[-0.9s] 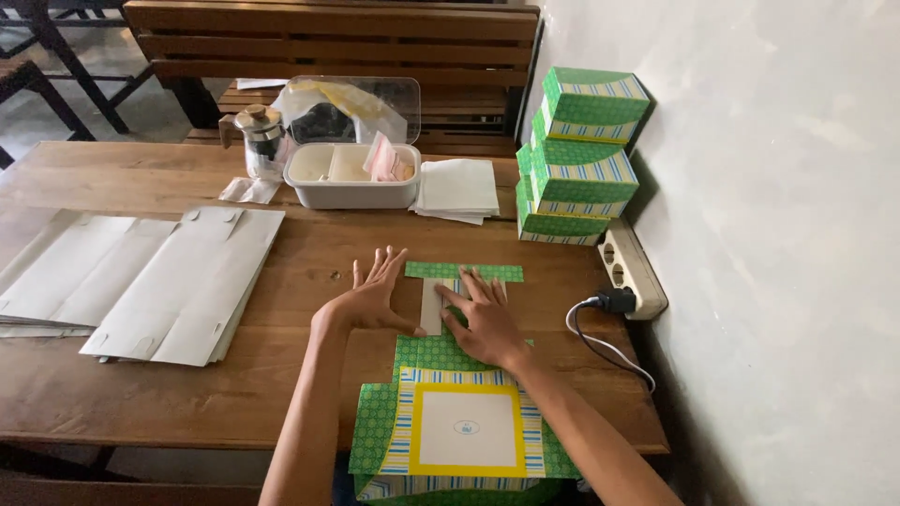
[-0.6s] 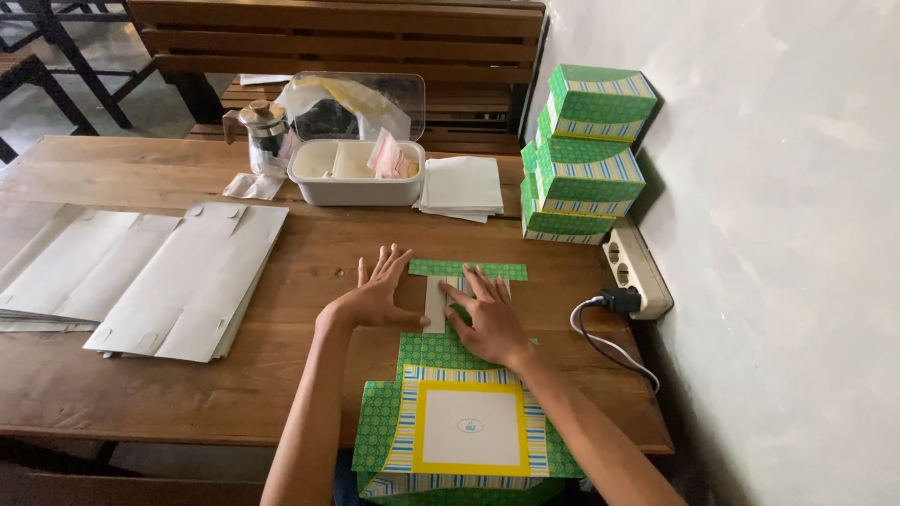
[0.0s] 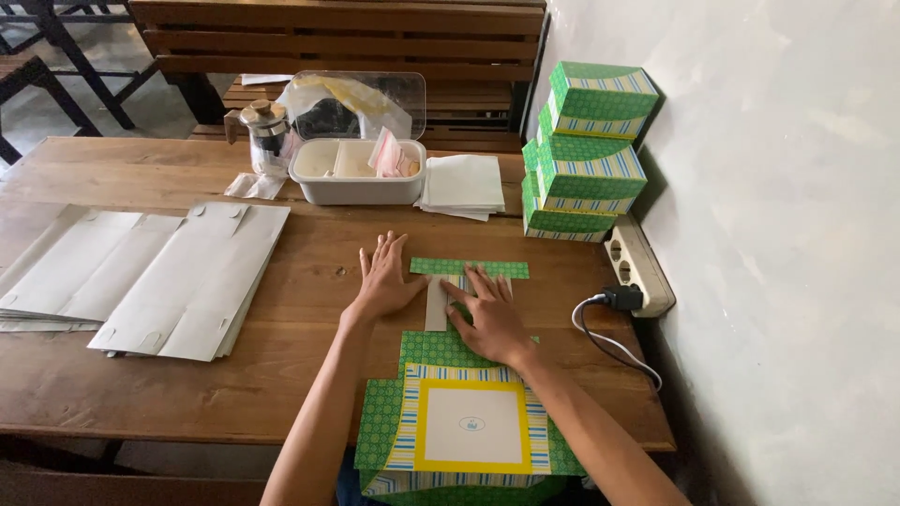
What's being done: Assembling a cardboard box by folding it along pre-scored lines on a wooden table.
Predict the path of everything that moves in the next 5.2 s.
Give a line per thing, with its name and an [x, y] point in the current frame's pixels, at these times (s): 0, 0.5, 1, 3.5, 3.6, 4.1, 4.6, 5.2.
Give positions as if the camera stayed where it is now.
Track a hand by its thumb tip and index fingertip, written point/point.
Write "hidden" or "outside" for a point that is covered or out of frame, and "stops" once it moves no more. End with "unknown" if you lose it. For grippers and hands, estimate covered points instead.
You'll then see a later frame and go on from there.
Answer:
left hand: [431, 284]/[406, 237] [431, 293]/[406, 241] [431, 326]/[414, 248] [414, 496]/[406, 443] [425, 432]/[416, 390] [438, 308]/[432, 252] [435, 319]/[432, 256] [432, 284]/[429, 253]

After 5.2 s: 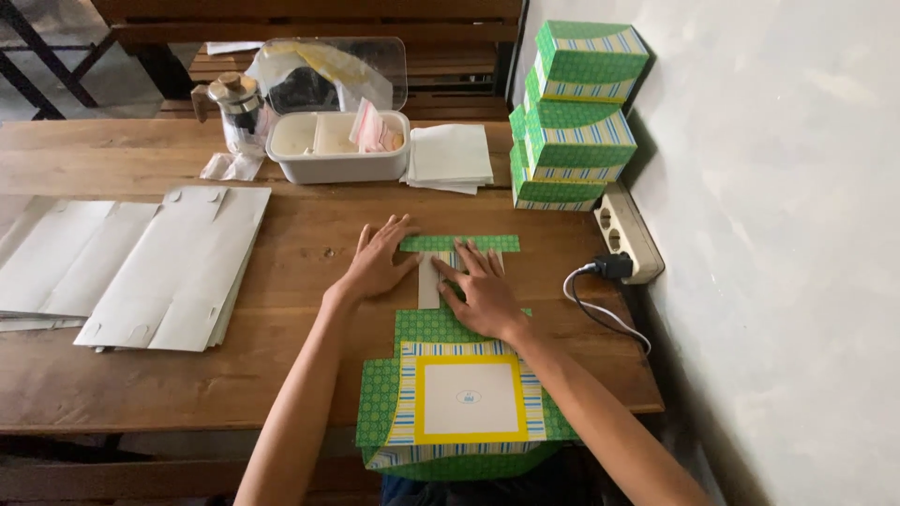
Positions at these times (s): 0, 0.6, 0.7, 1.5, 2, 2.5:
left hand: [424, 261]/[420, 230] [424, 312]/[421, 236] [425, 314]/[420, 236] [421, 264]/[416, 228] [420, 263]/[417, 228] [427, 276]/[420, 234]
right hand: [439, 283]/[430, 256] [439, 283]/[430, 257] [440, 281]/[431, 256] [443, 282]/[430, 267] [513, 499]/[455, 485] [541, 355]/[507, 345]

